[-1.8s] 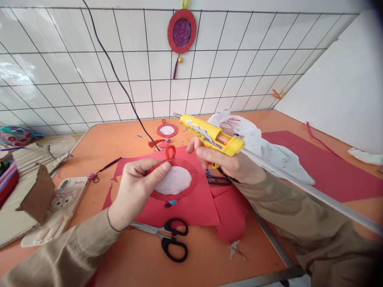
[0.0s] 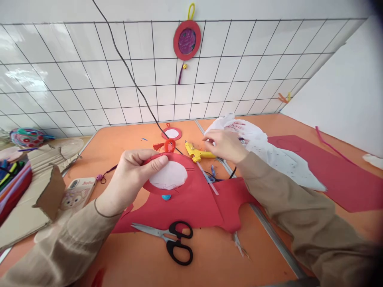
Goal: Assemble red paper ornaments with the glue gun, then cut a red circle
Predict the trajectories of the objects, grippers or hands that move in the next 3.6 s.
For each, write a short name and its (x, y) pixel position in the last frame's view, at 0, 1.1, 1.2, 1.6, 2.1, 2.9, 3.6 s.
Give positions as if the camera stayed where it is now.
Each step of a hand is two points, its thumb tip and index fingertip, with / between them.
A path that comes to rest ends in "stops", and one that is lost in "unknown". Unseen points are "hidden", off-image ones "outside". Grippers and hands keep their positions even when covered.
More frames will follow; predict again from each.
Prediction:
round red paper ornament with white center, red loop and blue bell: (168, 175) (182, 181) (180, 181) (181, 180) (178, 175) (167, 165) (170, 164)
left hand: (171, 157)/(169, 167) (185, 170)/(182, 175) (184, 169)/(179, 175) (185, 168)/(182, 173) (180, 157)/(177, 170) (165, 147)/(164, 154) (168, 158)/(164, 157)
right hand: (204, 144)/(198, 147) (180, 161)/(181, 164) (180, 163)/(179, 162) (179, 160)/(187, 164) (182, 156)/(189, 164) (180, 163)/(185, 166) (182, 165)/(190, 169)

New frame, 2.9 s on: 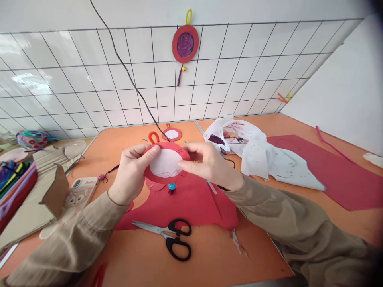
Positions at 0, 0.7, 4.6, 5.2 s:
round red paper ornament with white center, red loop and blue bell: (166, 163) (168, 163) (158, 158) (159, 163)
left hand: (163, 146)/(163, 153) (166, 156)/(163, 156) (153, 152)/(151, 161) (151, 160)/(153, 156)

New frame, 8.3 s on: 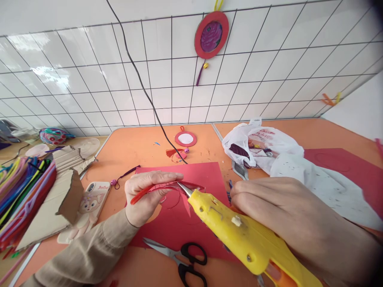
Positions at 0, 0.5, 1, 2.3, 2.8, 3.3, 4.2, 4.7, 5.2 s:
round red paper ornament with white center, red loop and blue bell: (169, 187) (167, 184) (167, 185) (168, 188) (169, 186) (169, 185) (169, 184) (168, 184) (167, 176)
yellow hot glue gun: (247, 239) (249, 237) (249, 237) (251, 246) (250, 244) (248, 242) (249, 237) (250, 234) (223, 150)
left hand: (173, 187)/(178, 178) (174, 183)/(178, 177) (174, 183)/(178, 177) (167, 187)/(174, 180) (166, 186)/(174, 179) (166, 185)/(171, 179) (165, 184)/(169, 178) (165, 180)/(167, 176) (163, 171)/(161, 176)
right hand: (232, 225)/(247, 226) (236, 225)/(259, 230) (236, 221)/(260, 230) (240, 220)/(251, 231) (242, 215)/(255, 230) (243, 214)/(256, 230) (239, 222)/(252, 226) (238, 216)/(267, 229) (232, 160)/(224, 144)

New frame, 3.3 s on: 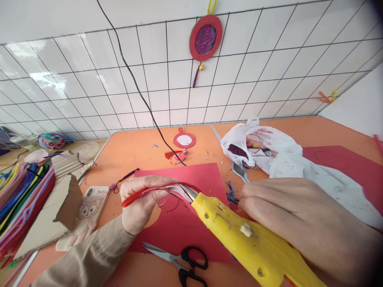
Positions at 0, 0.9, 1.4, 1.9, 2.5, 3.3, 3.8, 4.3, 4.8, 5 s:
round red paper ornament with white center, red loop and blue bell: (169, 188) (169, 187) (168, 187) (167, 179) (173, 181) (188, 200) (190, 203) (192, 203) (187, 203) (188, 202)
yellow hot glue gun: (253, 246) (253, 241) (254, 237) (223, 151) (214, 152) (216, 157) stops
left hand: (166, 189)/(171, 182) (165, 187)/(169, 181) (164, 183)/(167, 179) (162, 174)/(161, 179) (173, 175)/(173, 179) (196, 191)/(190, 183) (194, 188)/(190, 184) (198, 194)/(197, 188) (188, 182)/(175, 184) (186, 183)/(175, 184)
right hand: (246, 217)/(260, 233) (242, 225)/(256, 229) (240, 219)/(271, 231) (233, 160)/(223, 144) (230, 158)/(212, 148) (188, 179)/(196, 185) (198, 170)/(210, 191) (186, 174)/(200, 188) (199, 167)/(205, 188) (189, 169)/(206, 185)

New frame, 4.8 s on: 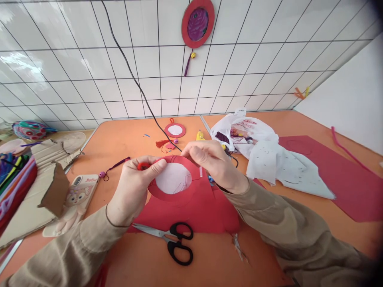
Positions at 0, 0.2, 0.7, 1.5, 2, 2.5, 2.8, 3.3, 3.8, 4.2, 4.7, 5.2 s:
round red paper ornament with white center, red loop and blue bell: (174, 179) (175, 179) (175, 170) (171, 153) (169, 150) (167, 153) (164, 159) (167, 166) (170, 170) (175, 159) (171, 154) (167, 158)
left hand: (175, 160)/(164, 164) (173, 160)/(163, 164) (167, 154)/(165, 163) (170, 155)/(170, 164) (173, 161)/(173, 157) (158, 147)/(160, 155) (156, 145)/(153, 157) (159, 149)/(152, 166) (165, 152)/(160, 168) (175, 165)/(176, 167) (172, 164)/(174, 160) (169, 159)/(172, 156)
right hand: (185, 144)/(191, 167) (177, 149)/(192, 164) (183, 143)/(193, 158) (191, 137)/(190, 135) (176, 164)/(183, 161) (173, 169)/(179, 163) (171, 170)/(182, 169) (178, 152)/(192, 165) (176, 153)/(183, 164) (183, 139)/(197, 155) (177, 151)/(184, 157) (180, 146)/(181, 153)

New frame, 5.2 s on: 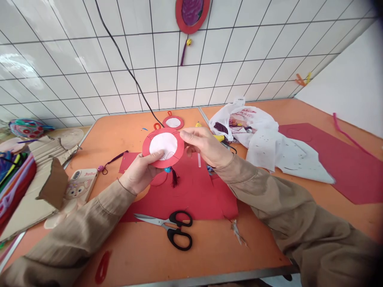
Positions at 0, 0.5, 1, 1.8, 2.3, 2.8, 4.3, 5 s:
round red paper ornament with white center, red loop and blue bell: (163, 147) (162, 155) (160, 150) (159, 150) (154, 147) (153, 147) (156, 150) (159, 150)
yellow hot glue gun: (201, 128) (201, 128) (201, 128) (209, 96) (254, 104) (201, 169) stops
left hand: (165, 149)/(169, 146) (165, 153)/(170, 153) (160, 151)/(166, 148) (157, 150)/(165, 146) (153, 147)/(159, 144) (152, 145)/(159, 140) (156, 149)/(161, 147) (159, 150)/(166, 146)
right hand: (176, 134)/(178, 143) (170, 156)/(169, 161) (212, 129)/(210, 127) (212, 110)/(213, 89) (233, 126)/(235, 124) (198, 161)/(206, 164) (204, 156)/(217, 166) (203, 157)/(212, 166)

